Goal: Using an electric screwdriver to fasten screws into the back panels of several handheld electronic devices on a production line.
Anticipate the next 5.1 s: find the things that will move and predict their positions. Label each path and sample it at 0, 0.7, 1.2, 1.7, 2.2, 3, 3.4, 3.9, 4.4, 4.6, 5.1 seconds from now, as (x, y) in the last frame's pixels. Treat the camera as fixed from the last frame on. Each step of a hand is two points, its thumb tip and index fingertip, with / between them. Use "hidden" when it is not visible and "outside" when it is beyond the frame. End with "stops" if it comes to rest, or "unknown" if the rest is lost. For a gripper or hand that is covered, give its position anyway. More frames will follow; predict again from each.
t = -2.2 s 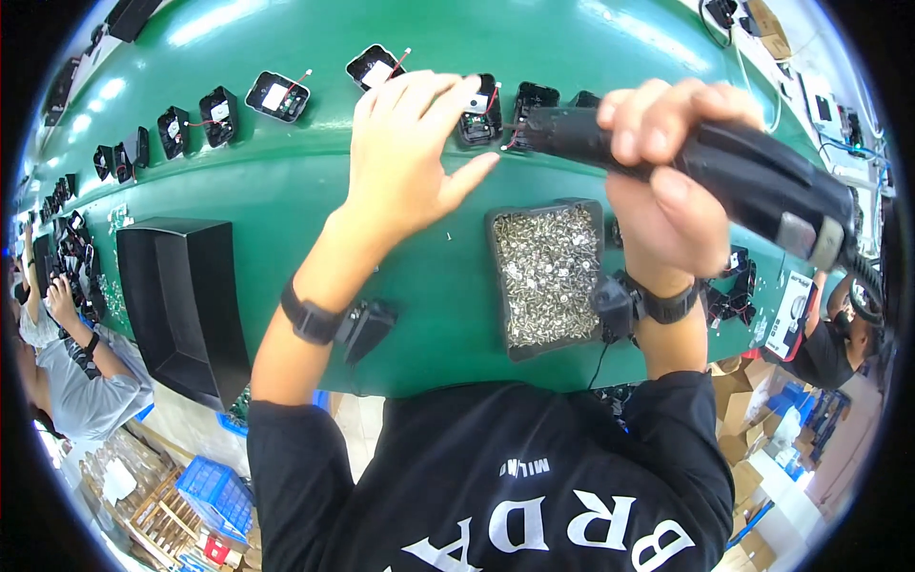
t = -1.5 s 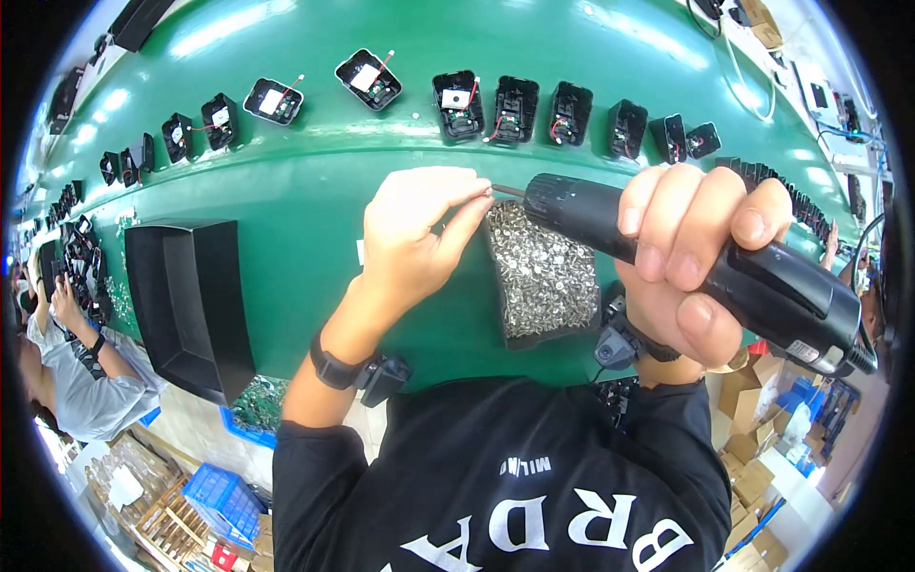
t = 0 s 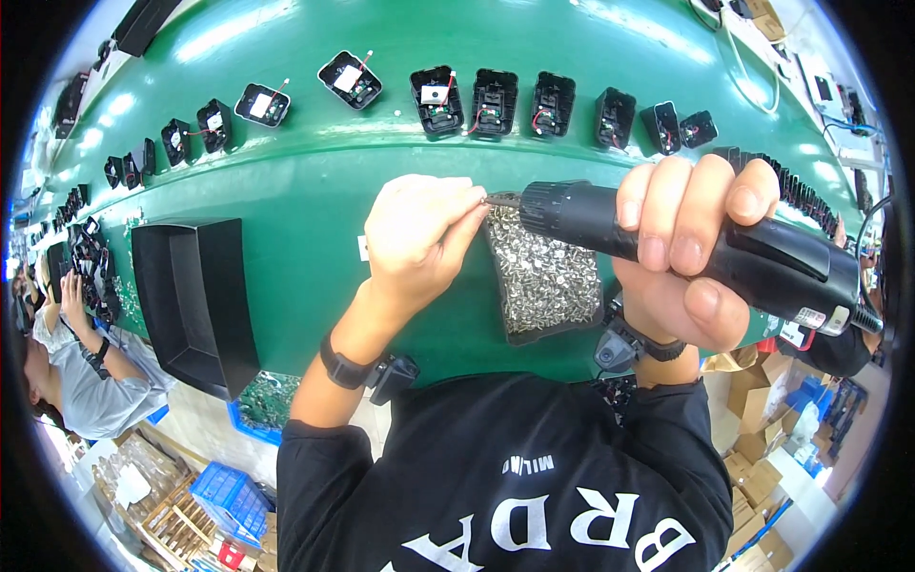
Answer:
black electric screwdriver: (701, 246) (700, 262) (634, 79) (645, 73) (645, 70) (646, 72) (729, 346) (667, 409) (619, 410) stops
black device housing: (436, 103) (436, 103) (445, 108) (477, 108) (478, 108) (446, 101) (410, 98) (410, 98) hidden hidden hidden
black device housing: (493, 104) (493, 104) (493, 104) (493, 104) (493, 104) (493, 104) (493, 104) (493, 104) (493, 104) (493, 104) (442, 117)
square metal plate: (363, 249) (363, 249) (363, 249) (363, 249) (363, 249) (363, 249) (363, 249) (385, 237) (438, 103) stops
left hand: (475, 206)/(477, 196) (488, 207)/(489, 186) (456, 141)/(440, 66) (487, 139)/(472, 76) (491, 138)/(470, 81) (461, 127)/(442, 66) (408, 253)/(405, 221) (377, 241)/(369, 231) (409, 102)/(404, 91) (411, 104)/(406, 94) (418, 99)/(406, 81)
right hand: (692, 319)/(752, 208) (671, 328)/(741, 228) (574, 109)/(581, 5) (602, 95)/(600, 2) (592, 96)/(589, 3) (577, 106)/(581, 1) (717, 404)/(784, 367) (631, 438)/(648, 425) (583, 429)/(593, 412) (589, 424)/(599, 408) (580, 422)/(587, 404)

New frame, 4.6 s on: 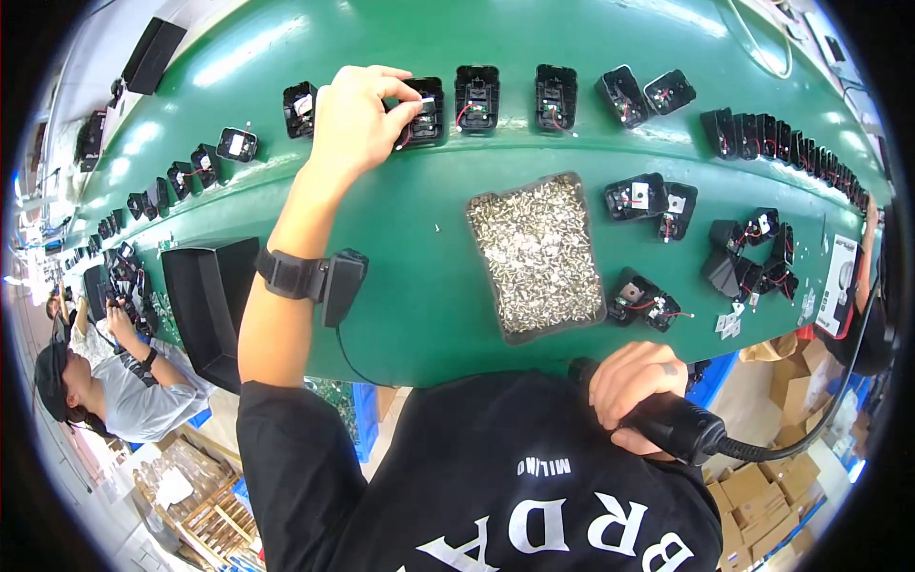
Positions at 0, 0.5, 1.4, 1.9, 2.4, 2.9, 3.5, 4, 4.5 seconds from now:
black electric screwdriver: (646, 412) (642, 414) (645, 416) (640, 400) (644, 405) (642, 409) (635, 395) (639, 374) (632, 348)
black device housing: (423, 113) (430, 113) (431, 119) (412, 121) (418, 122) (412, 128) (410, 123) (327, 157) (320, 226)
square metal plate: (426, 104) (429, 101) (432, 109) (415, 114) (417, 115) (412, 121) (406, 117) hidden hidden
left hand: (413, 103)/(408, 94) (421, 97)/(407, 81) (428, 106)/(418, 87) (400, 112)/(397, 89) (404, 117)/(401, 95) (399, 116)/(394, 95) (421, 150)/(398, 80) (341, 191)/(316, 109) (322, 253)/(327, 183)
right hand: (609, 434)/(619, 417) (599, 431)/(605, 412) (599, 434)/(607, 412) (594, 424)/(600, 397) (598, 426)/(606, 400) (597, 429)/(604, 401) (589, 419)/(593, 386) (590, 403)/(596, 369) (586, 377)/(590, 342)

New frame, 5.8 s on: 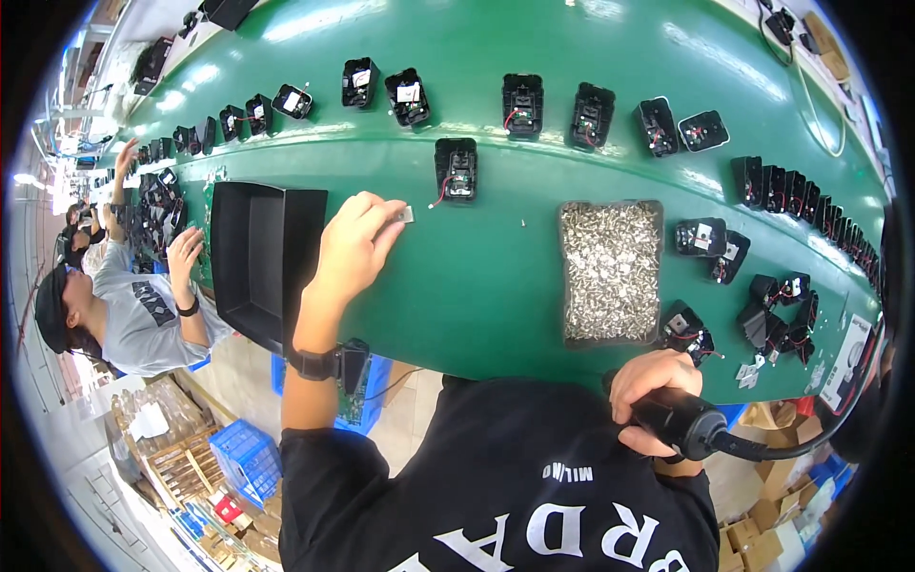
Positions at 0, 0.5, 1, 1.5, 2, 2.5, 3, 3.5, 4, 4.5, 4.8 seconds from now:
black electric screwdriver: (665, 415) (660, 418) (661, 435) (658, 437) (656, 438) (663, 449) (665, 449) (653, 458) (631, 471) (712, 473) (715, 461)
black device housing: (456, 169) (456, 169) (456, 169) (456, 171) (446, 173) (489, 246) (469, 249) (452, 259) stops
square metal plate: (405, 214) (422, 193) (455, 165) (462, 162) (453, 165) (456, 201) (459, 252) stops
small silver screw: (523, 222) (523, 222) (523, 222) (523, 222) (523, 222) (523, 222) (523, 222) (523, 222) (534, 262) (542, 300) (571, 321)
left hand: (395, 225)/(401, 205) (409, 199)/(411, 189) (433, 167)/(428, 155) (446, 161)/(432, 154) (432, 156)/(435, 127) (474, 219)/(486, 209) (468, 281)/(456, 216) (467, 270)/(469, 227) (482, 239)/(488, 226) (528, 302)/(536, 286) (541, 284)/(564, 303)
right hand: (614, 433)/(629, 397) (609, 438)/(625, 405) (608, 451)/(632, 419) unknown

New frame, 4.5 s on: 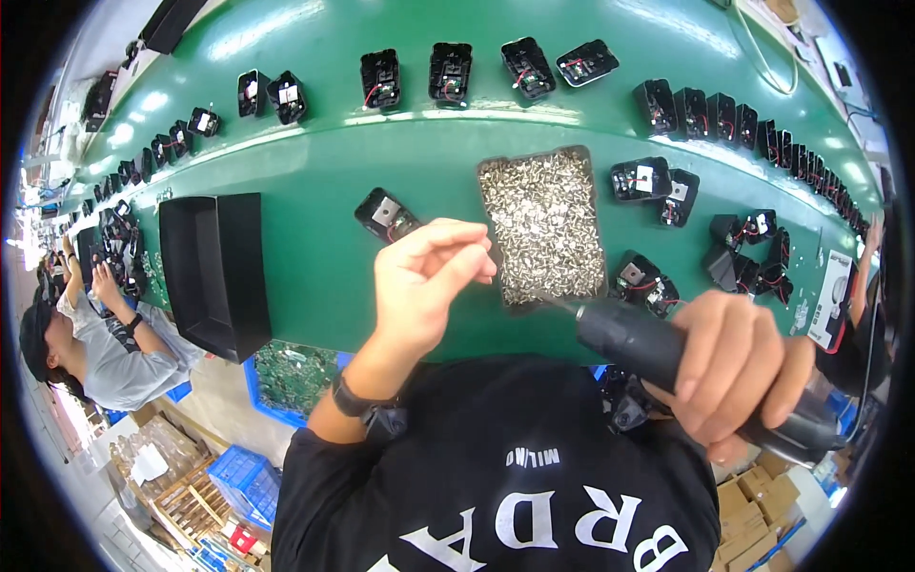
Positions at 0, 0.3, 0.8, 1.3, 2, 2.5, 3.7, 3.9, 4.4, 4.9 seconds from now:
black electric screwdriver: (708, 375) (705, 354) (712, 347) (724, 309) (670, 222) (666, 222) (724, 420) (728, 410) (727, 396) (718, 389)
black device housing: (387, 217) (387, 217) (387, 217) (387, 217) (499, 211) (503, 211) (332, 91) (344, 86) stops
square metal plate: (386, 212) (386, 212) (386, 212) (386, 212) (488, 201) (493, 202) (354, 81) (381, 64) stops
small silver screw: (486, 245) (519, 258) (525, 256) (529, 245) (482, 198) hidden hidden hidden hidden hidden
left hand: (477, 256)/(482, 240) (486, 235)/(513, 250) (506, 237)/(532, 250) (565, 291)/(554, 247) (526, 241)/(486, 178) (525, 241)/(489, 179) (308, 119)/(297, 61) (298, 130)/(290, 61) (419, 99)/(378, 53) (376, 77)/(371, 62)
right hand: (699, 448)/(766, 411) (700, 431)/(772, 390) (695, 423)/(790, 383) (745, 397)/(818, 328) (665, 293)/(697, 171) (655, 298)/(689, 189) (694, 447)/(721, 425) (706, 442)/(731, 413) (706, 426)/(733, 397) (696, 413)/(721, 384)

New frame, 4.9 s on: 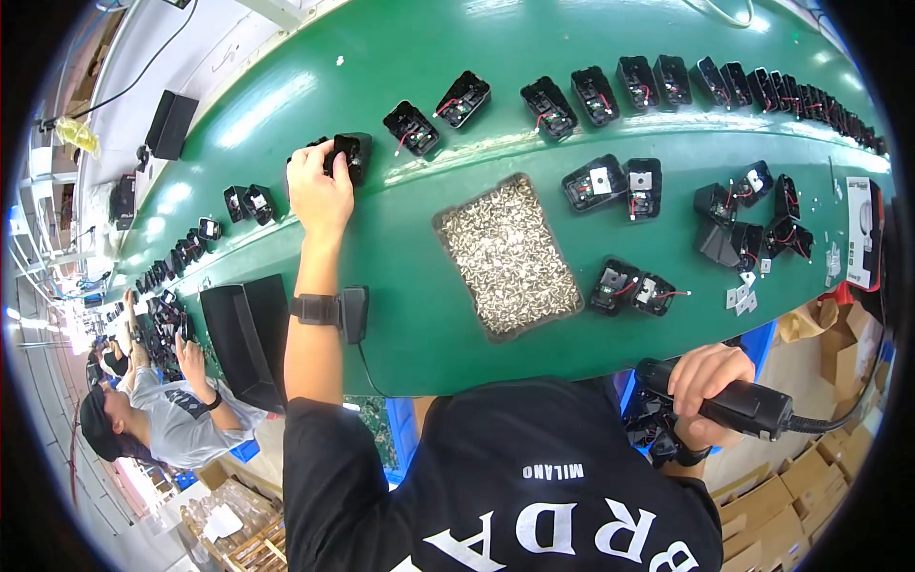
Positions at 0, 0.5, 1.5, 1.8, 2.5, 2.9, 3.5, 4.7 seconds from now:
black electric screwdriver: (712, 395) (696, 379) (674, 408) (670, 405) (674, 406) (720, 434) (705, 430) (826, 356)
pair of black device housings: (349, 157) (299, 275) hidden hidden hidden hidden hidden hidden
pair of black device housings: (462, 99) (462, 99) (462, 99) (364, 115) hidden hidden hidden hidden
left hand: (338, 155)/(331, 144) (312, 284)/(307, 274) (470, 129)/(433, 77) (374, 136)/(351, 113) (310, 213)/(279, 176) (568, 135)/(584, 85) (592, 111)/(570, 84) (278, 222)/(265, 198)
right hand: (689, 425)/(711, 389) (675, 420)/(685, 377) (632, 436)/(642, 405) (618, 432)/(627, 411) (632, 441)/(638, 418) (677, 444)/(698, 424) (662, 440)/(686, 419) (818, 348)/(838, 326)

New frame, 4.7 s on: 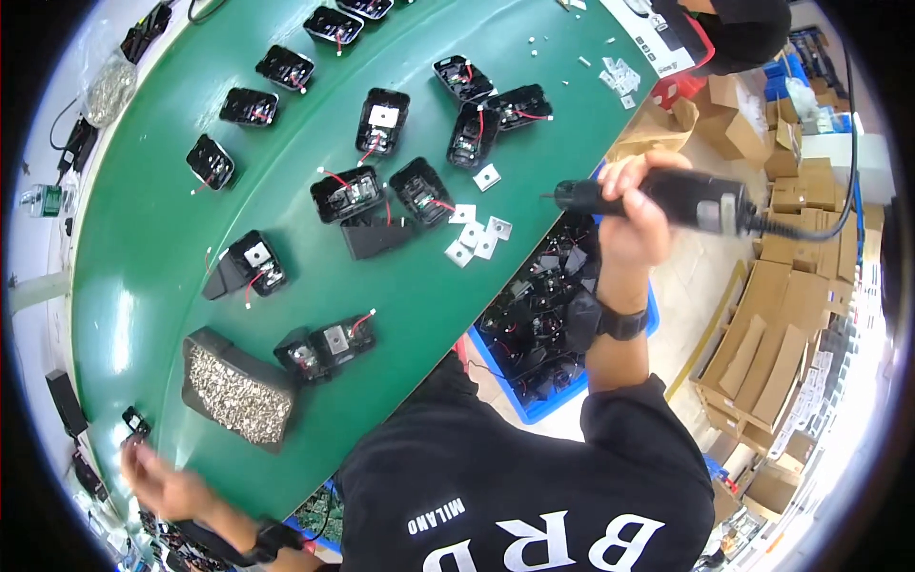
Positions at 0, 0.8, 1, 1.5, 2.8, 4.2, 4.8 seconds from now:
black electric screwdriver: (661, 199) (641, 254) (641, 250) (658, 237) (652, 239) (653, 229) (644, 240)
square metal plate: (459, 253) (414, 248) (401, 246) (368, 242) (189, 169) (205, 183) (190, 210)
black device housing: (210, 162) (210, 162) (210, 162) (210, 162) (210, 162) (203, 189) (192, 214)
left hand: (140, 450)/(126, 442) (455, 271)/(457, 251) (445, 255)/(452, 227) (357, 249)/(354, 231) (184, 179)/(183, 176) (206, 184)/(191, 174) (358, 254)/(385, 237)
right hand: (636, 201)/(653, 150) (626, 268)/(664, 231) (633, 268)/(669, 227) (650, 246)/(683, 210) (635, 238)/(658, 202) (629, 239)/(660, 192) (622, 253)/(653, 198)

